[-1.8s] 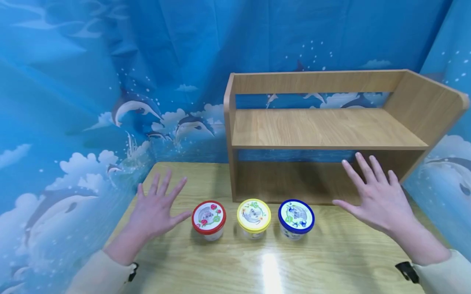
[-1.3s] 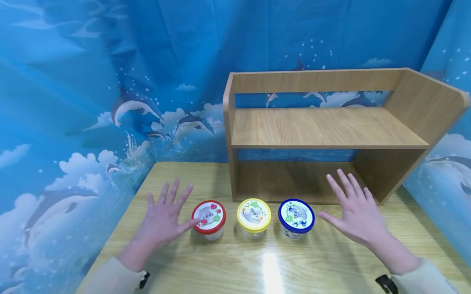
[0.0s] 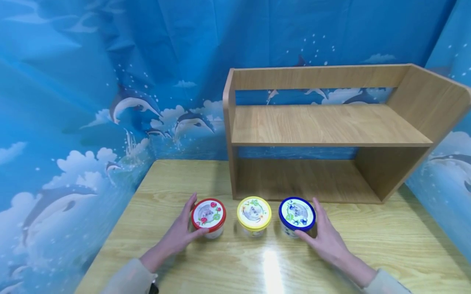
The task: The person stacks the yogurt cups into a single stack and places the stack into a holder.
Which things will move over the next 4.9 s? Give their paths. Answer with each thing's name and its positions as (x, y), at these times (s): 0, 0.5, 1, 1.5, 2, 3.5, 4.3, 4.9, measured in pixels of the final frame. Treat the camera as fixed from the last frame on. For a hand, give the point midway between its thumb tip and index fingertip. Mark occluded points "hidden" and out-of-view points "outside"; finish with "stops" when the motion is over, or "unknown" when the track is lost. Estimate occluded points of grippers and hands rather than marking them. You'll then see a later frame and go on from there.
yogurt cup with red lid: (209, 218) (209, 218) (209, 218) (208, 218) (207, 215) (248, 187) (272, 185) (288, 190)
left hand: (202, 211) (201, 214) (204, 215) (205, 216) (204, 213) (243, 182) (269, 180) (284, 186)

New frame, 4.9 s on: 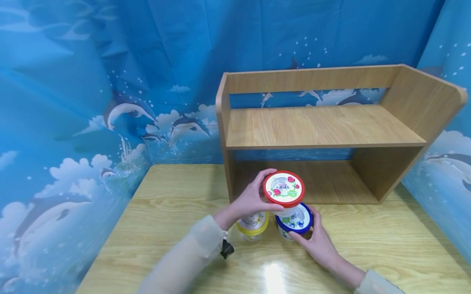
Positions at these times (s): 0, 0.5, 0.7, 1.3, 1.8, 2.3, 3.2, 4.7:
yogurt cup with red lid: (284, 193) (293, 200) (294, 202) (297, 203) stops
left hand: (280, 188) (289, 195) (290, 196) (292, 197) (284, 196) (262, 202) (239, 209) (245, 219)

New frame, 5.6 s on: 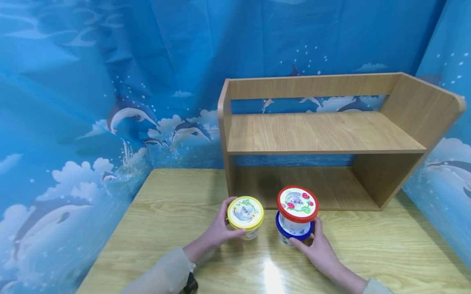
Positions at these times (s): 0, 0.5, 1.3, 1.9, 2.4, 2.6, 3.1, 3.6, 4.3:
yogurt cup with yellow lid: (246, 217) (245, 204) (259, 188) (279, 179) (291, 180) (295, 182) (301, 187) stops
left hand: (241, 214) (239, 200) (252, 184) (272, 172) (285, 173) (289, 175) (295, 178) (295, 178) (289, 179)

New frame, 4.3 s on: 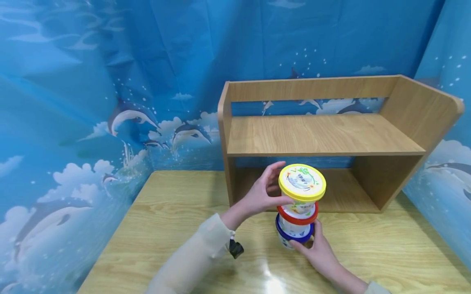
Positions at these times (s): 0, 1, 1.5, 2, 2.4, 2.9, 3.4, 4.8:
yogurt cup with red lid: (298, 219) (298, 219) (298, 219) (298, 219) (298, 219) (296, 219) (297, 220) (315, 201)
yogurt cup with yellow lid: (302, 189) (302, 189) (302, 189) (302, 189) (302, 189) (302, 189) (302, 189) (325, 165)
yogurt cup with blue lid: (294, 236) (294, 236) (294, 236) (294, 236) (294, 236) (294, 236) (294, 236) (312, 223)
left hand: (288, 180) (235, 138) (223, 114) (227, 110) stops
right hand: (299, 228) (299, 228) (299, 228) (298, 228) (298, 229) (298, 227) (298, 227) (319, 213)

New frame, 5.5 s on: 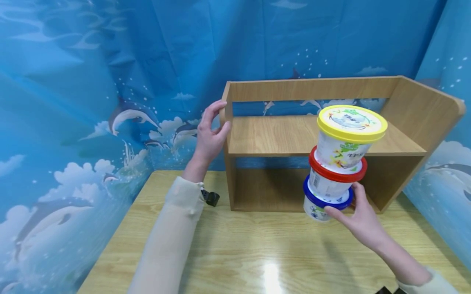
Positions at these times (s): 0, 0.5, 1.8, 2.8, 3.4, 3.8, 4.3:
yogurt cup with red lid: (334, 175) (342, 161) (346, 108) (331, 98) (327, 93) stops
yogurt cup with yellow lid: (348, 136) (359, 118) (365, 58) (343, 55) (338, 53) stops
yogurt cup with blue lid: (325, 203) (330, 190) (333, 146) (322, 135) (319, 130) (318, 126) (318, 126)
right hand: (335, 193) (344, 179) (347, 130) (333, 118) (329, 113) stops

